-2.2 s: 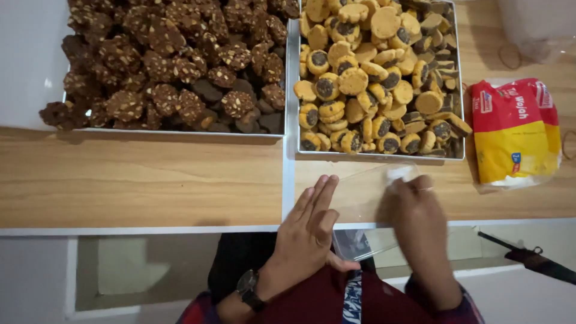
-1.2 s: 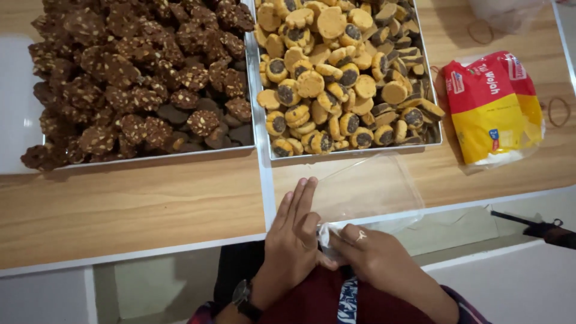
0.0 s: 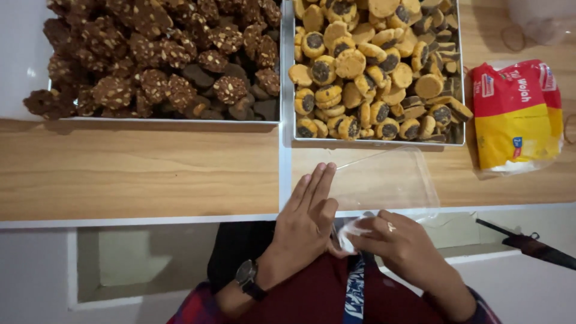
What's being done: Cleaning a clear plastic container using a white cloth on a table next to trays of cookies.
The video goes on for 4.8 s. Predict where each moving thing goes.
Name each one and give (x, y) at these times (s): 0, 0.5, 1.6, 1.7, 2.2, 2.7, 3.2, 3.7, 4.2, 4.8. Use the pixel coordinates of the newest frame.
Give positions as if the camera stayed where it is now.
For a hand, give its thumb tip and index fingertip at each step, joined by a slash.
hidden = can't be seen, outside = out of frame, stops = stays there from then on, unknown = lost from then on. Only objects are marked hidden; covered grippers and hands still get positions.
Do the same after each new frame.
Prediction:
crumpled white cloth: (353, 232) (365, 232) (360, 234) (351, 206) (346, 201) (366, 183) (410, 192) (430, 205) (424, 192) (424, 208)
clear plastic container lid: (380, 196) (380, 193) (386, 192) (386, 193) (388, 194) (387, 197) (390, 196) stops
left hand: (328, 204)/(331, 210) (362, 259)/(333, 202) (338, 204)/(332, 210) (370, 256)/(337, 205) (370, 257)/(332, 209) (367, 262)/(331, 215) (376, 258)/(339, 212) stops
right hand: (362, 237)/(349, 235) (372, 232)/(359, 237) (378, 237)/(352, 234) (375, 218)/(347, 202) (359, 215)/(338, 198) (371, 209)/(367, 203) (417, 220)/(415, 197) (448, 207)/(424, 206) (443, 224)/(422, 190) (441, 231)/(428, 213)

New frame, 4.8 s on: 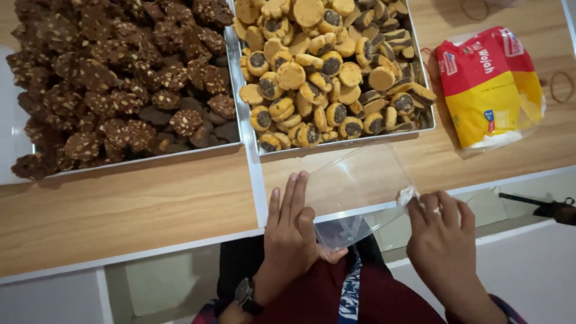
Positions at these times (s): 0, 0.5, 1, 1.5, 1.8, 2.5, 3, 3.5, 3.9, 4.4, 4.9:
crumpled white cloth: (407, 196) (410, 210) (400, 209) (400, 213) (350, 244) (379, 232) (393, 222) (337, 220) (356, 200) (342, 226) (324, 196)
left hand: (348, 259)/(312, 220) (350, 260)/(313, 219) (347, 260)/(313, 218) (345, 259)/(310, 222) (335, 239)/(310, 221) (344, 254)/(309, 220) (345, 255)/(310, 221) (346, 254)/(309, 220) (347, 253)/(309, 220) (342, 257)/(308, 219) (347, 254)/(309, 216)
right hand: (427, 217)/(412, 201) (426, 204)/(407, 208) (416, 204)/(399, 205) (402, 213)/(387, 212) (346, 246)/(351, 238) (401, 219)/(375, 223) (411, 213)/(391, 217) (347, 223)/(335, 217) (368, 210)/(353, 203) (351, 232)/(339, 227) (335, 213)/(316, 202)

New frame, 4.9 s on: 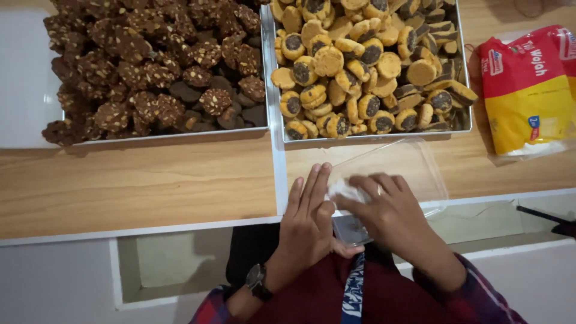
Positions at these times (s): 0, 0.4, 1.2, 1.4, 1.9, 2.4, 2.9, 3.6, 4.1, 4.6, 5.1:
crumpled white cloth: (345, 192) (355, 231) (357, 233) (351, 222) (339, 192) (351, 203) (348, 190) (384, 161) (410, 146) (387, 205) (398, 215)
left hand: (367, 253)/(330, 210) (322, 205)/(327, 211) (323, 207)/(328, 213) (327, 205)/(328, 212) (330, 204)/(331, 206) (324, 209)/(330, 209) (326, 206)/(330, 209) (357, 257)/(328, 214) (361, 256)/(330, 216) (366, 256)/(330, 215) (366, 258)/(330, 219)
right hand: (354, 210)/(336, 197) (368, 246)/(346, 239) (374, 241)/(347, 239) (359, 223)/(344, 229) (345, 202)/(335, 200) (362, 216)/(336, 206) (351, 206)/(338, 190) (386, 183)/(380, 160) (410, 171)/(410, 147) (396, 225)/(386, 208) (397, 237)/(395, 216)

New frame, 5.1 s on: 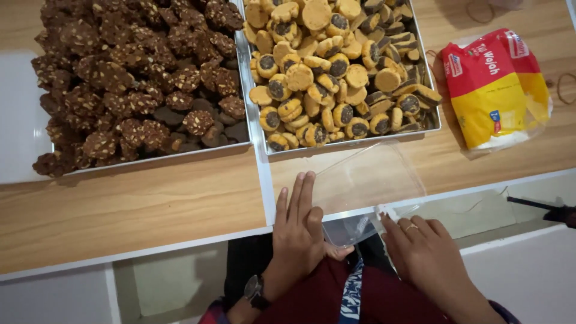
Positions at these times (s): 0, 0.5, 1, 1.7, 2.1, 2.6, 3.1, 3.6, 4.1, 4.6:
crumpled white cloth: (385, 214) (380, 220) (433, 216) (370, 180) (326, 235) (377, 168) (381, 164) stops
clear plastic container lid: (366, 193) (365, 194) (358, 230) (326, 213) (301, 220) outside outside outside outside outside
left hand: (354, 256)/(319, 222) (357, 261)/(319, 217) (323, 228)/(333, 223) (295, 219)/(303, 218) (257, 223)/(270, 215) outside outside (29, 104)/outside (50, 107)/outside (46, 98)/outside
right hand: (387, 235)/(383, 215) (386, 235)/(379, 215) (426, 227)/(434, 225) (375, 198)/(371, 174) (345, 248)/(327, 238) (391, 181)/(379, 163) (396, 176)/(383, 160) stops

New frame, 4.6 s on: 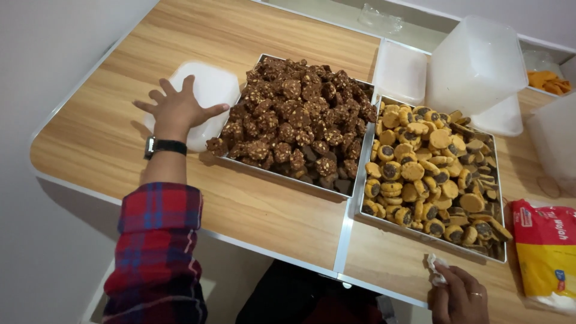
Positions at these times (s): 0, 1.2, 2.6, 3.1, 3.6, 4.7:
crumpled white cloth: (436, 269) (434, 271) (411, 275) hidden hidden (529, 317)
clear plastic container lid: (401, 72) (401, 72) (401, 72) (401, 72) (376, 60) hidden
left hand: (228, 107)/(189, 77) (230, 73)/(229, 81) (377, 40)/(375, 42) (388, 59)/(375, 51) (354, 56)/(332, 67) unknown
right hand: (445, 283)/(437, 265) (444, 287)/(436, 267) (417, 291)/(416, 271) unknown

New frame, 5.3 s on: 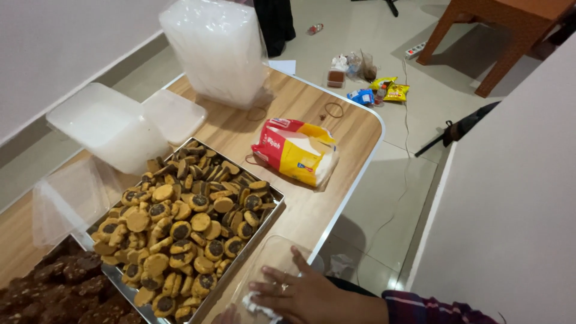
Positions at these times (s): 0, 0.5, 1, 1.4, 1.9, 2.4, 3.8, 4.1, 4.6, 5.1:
crumpled white cloth: (259, 306) (259, 301) (265, 286) (254, 306) (247, 303) hidden (292, 237) (292, 266) outside outside
right hand: (276, 319)/(254, 301) (278, 306)/(261, 303) (286, 295)/(267, 286) outside/(251, 320) outside/(247, 312) (266, 312)/(247, 295) (309, 245)/(298, 239) outside/(269, 323) (294, 311)/(280, 320) (287, 323)/outside

